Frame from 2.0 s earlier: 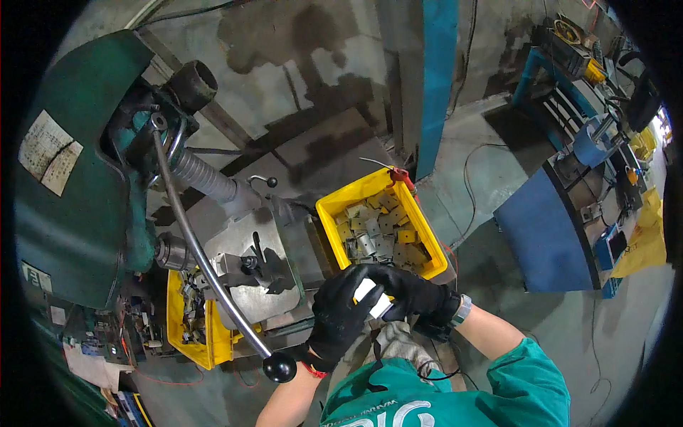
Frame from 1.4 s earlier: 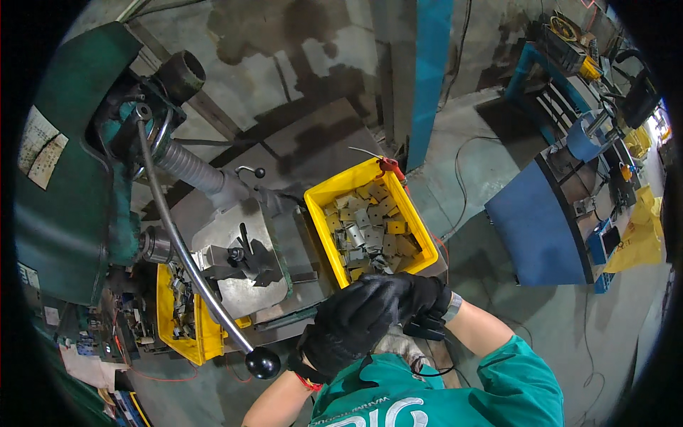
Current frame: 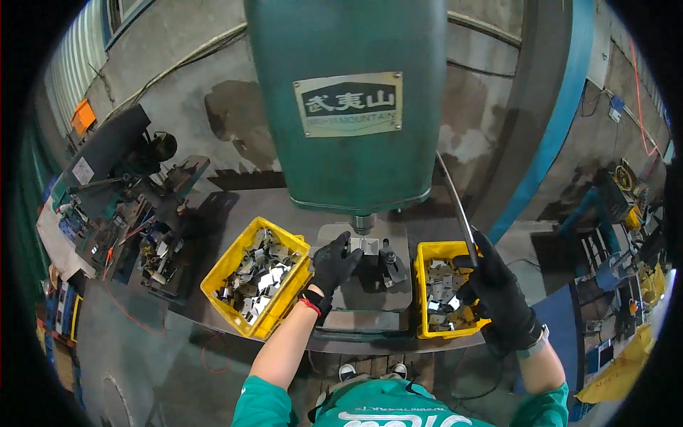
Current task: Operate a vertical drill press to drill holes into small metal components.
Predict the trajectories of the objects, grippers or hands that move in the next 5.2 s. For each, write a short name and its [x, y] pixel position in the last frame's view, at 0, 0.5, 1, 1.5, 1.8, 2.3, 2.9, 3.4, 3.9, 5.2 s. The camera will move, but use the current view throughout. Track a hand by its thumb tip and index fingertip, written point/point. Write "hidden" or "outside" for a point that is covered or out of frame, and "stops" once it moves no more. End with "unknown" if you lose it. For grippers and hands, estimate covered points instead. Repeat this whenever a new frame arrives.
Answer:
steel drill press feed lever with black ball knob: [456, 201] [452, 208] [451, 211] [450, 219] [451, 225] [447, 230] [444, 219] [442, 207] [446, 206] [447, 213]
right hand: [473, 279]/[474, 239] [466, 274]/[462, 254] [464, 267]/[456, 260] [463, 260]/[450, 260] [451, 265]/[445, 263] [458, 261]/[447, 259] [441, 270]/[442, 264] [454, 260]/[443, 258] [453, 263]/[447, 265] [453, 268]/[450, 262]

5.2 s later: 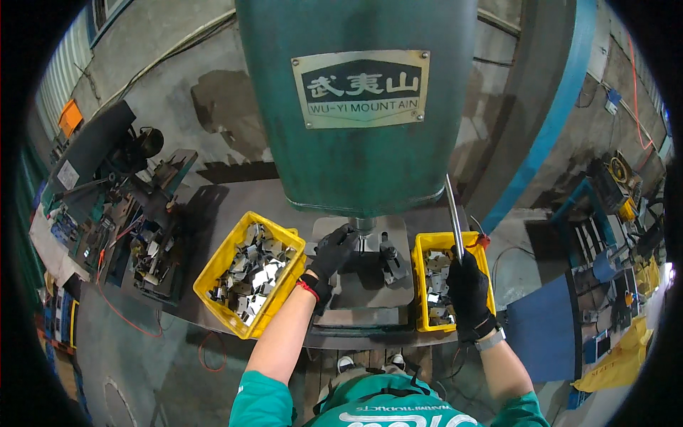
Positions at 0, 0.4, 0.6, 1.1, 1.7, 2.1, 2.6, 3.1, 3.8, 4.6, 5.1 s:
steel drill press feed lever with black ball knob: [452, 207] [447, 209] [446, 207] [444, 208] [445, 199] [438, 193] [428, 196] [456, 199] [447, 193] stops
small silver metal bracket: [355, 241] [357, 245] [356, 247] [354, 249] [355, 242] [346, 242] [335, 242] [326, 241] [323, 270] [356, 268] [351, 273]
left hand: [355, 237]/[354, 230] [351, 239]/[350, 231] [348, 240]/[348, 238] [347, 241]/[348, 241] [354, 240]/[356, 235] [348, 237]/[355, 228] [318, 235]/[318, 226] [329, 221]/[320, 217] [322, 287]/[319, 250] [361, 279]/[364, 252] [357, 277]/[358, 250]
right hand: [458, 263]/[455, 257] [453, 264]/[450, 256] [444, 269]/[449, 255] [446, 259]/[444, 254] [451, 261]/[448, 254] [452, 265]/[446, 257] [438, 279]/[451, 249] [455, 282]/[471, 251] [453, 280]/[461, 255] stops

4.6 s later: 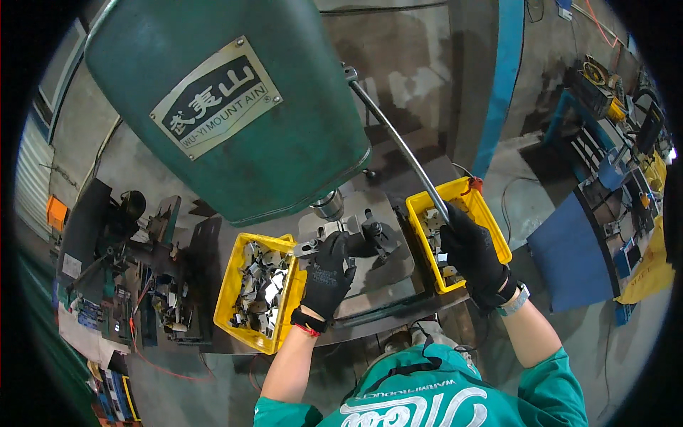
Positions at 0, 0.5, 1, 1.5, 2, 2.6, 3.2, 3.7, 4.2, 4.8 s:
small silver metal bracket: [344, 256] [340, 262] [350, 257] [342, 244] [341, 243] [338, 249] [337, 248] [340, 243] [342, 240] [333, 232]
left hand: [353, 265]/[345, 238] [349, 264]/[338, 238] [356, 260]/[345, 240] [350, 253]/[345, 258] [351, 252]/[345, 258] [346, 259]/[342, 263] [346, 257]/[343, 263] [350, 250]/[342, 259] [346, 251]/[341, 253] [349, 243]/[328, 218]

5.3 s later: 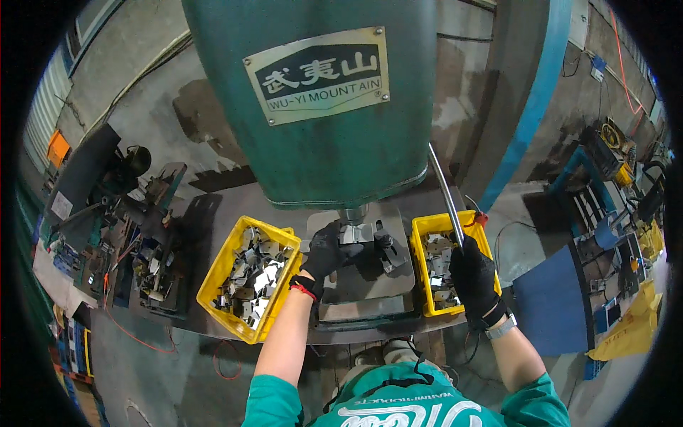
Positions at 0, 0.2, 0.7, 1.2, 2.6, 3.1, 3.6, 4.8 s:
steel drill press feed lever with black ball knob: [444, 186] [444, 188] [440, 196] [435, 199] [410, 177] [419, 173] [439, 181] [442, 199]
left hand: [360, 247]/[347, 222] [357, 245]/[349, 223] [353, 245]/[345, 220] [348, 249]/[341, 227] [342, 238]/[342, 224] [346, 240]/[347, 226] [350, 234]/[348, 224] [341, 232]/[342, 229]

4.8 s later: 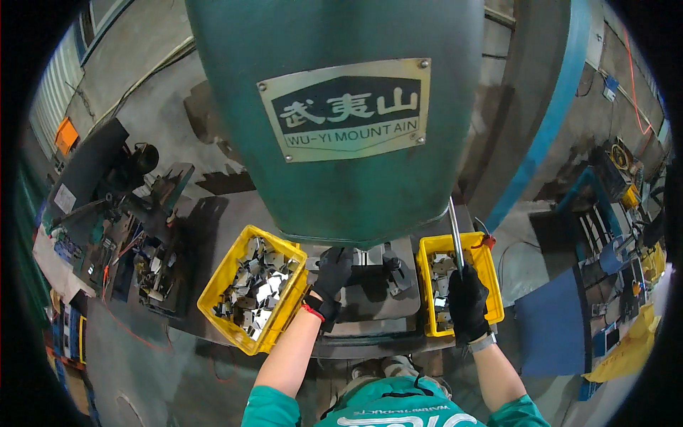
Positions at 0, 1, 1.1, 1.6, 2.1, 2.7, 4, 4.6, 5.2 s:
steel drill press feed lever with black ball knob: [454, 222] [451, 216] [449, 214] [457, 225] [457, 235] [476, 228] stops
left hand: [349, 250]/[350, 247] [347, 252]/[345, 238] [316, 260]/[309, 244] [274, 318]/[274, 311] [274, 318]/[274, 312] [278, 316]/[273, 315] [265, 318]/[264, 314] [259, 316]/[254, 313] [254, 317]/[248, 315]
right hand: [456, 278]/[460, 265] [452, 271]/[456, 261] [453, 271]/[456, 261] [456, 278]/[456, 267] [472, 282]/[463, 271] [392, 239]/[387, 233] [494, 318]/[495, 319] [487, 302]/[485, 301] [467, 294]/[463, 298]

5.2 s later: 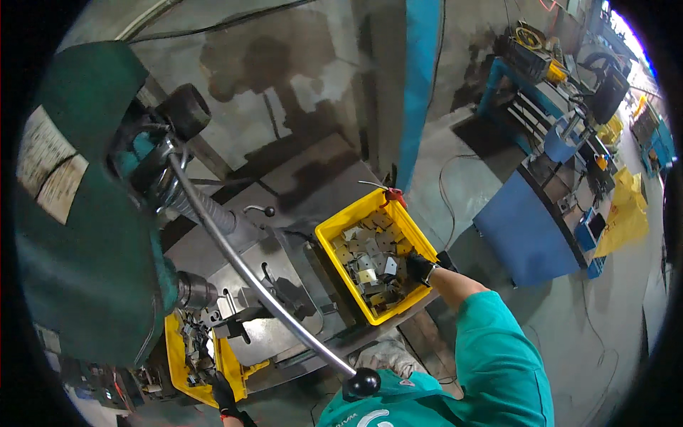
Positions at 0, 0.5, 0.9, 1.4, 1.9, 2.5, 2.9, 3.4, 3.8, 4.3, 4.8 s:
small silver metal bracket: hidden hidden hidden [419, 285] [415, 290] [410, 303] [407, 309] [363, 368] [353, 381] [349, 379] [343, 370]
left hand: [219, 371]/[216, 371] [217, 374]/[217, 374] [218, 374]/[218, 377] [217, 363]/[215, 366] [215, 357]/[212, 360] [216, 358]/[213, 361] [219, 362]/[216, 364] [307, 383]/[309, 380] [341, 376]/[351, 379] [331, 366]/[346, 372] [333, 366]/[342, 370]
right hand: [401, 254]/[399, 260] [397, 255]/[394, 260] [417, 278]/[418, 273] [430, 293]/[423, 283] [427, 293]/[422, 290] [427, 296]/[419, 306] [426, 303]/[417, 310] [380, 387]/[371, 382] [373, 400]/[365, 390] [373, 400]/[368, 388] [362, 387]/[361, 378]

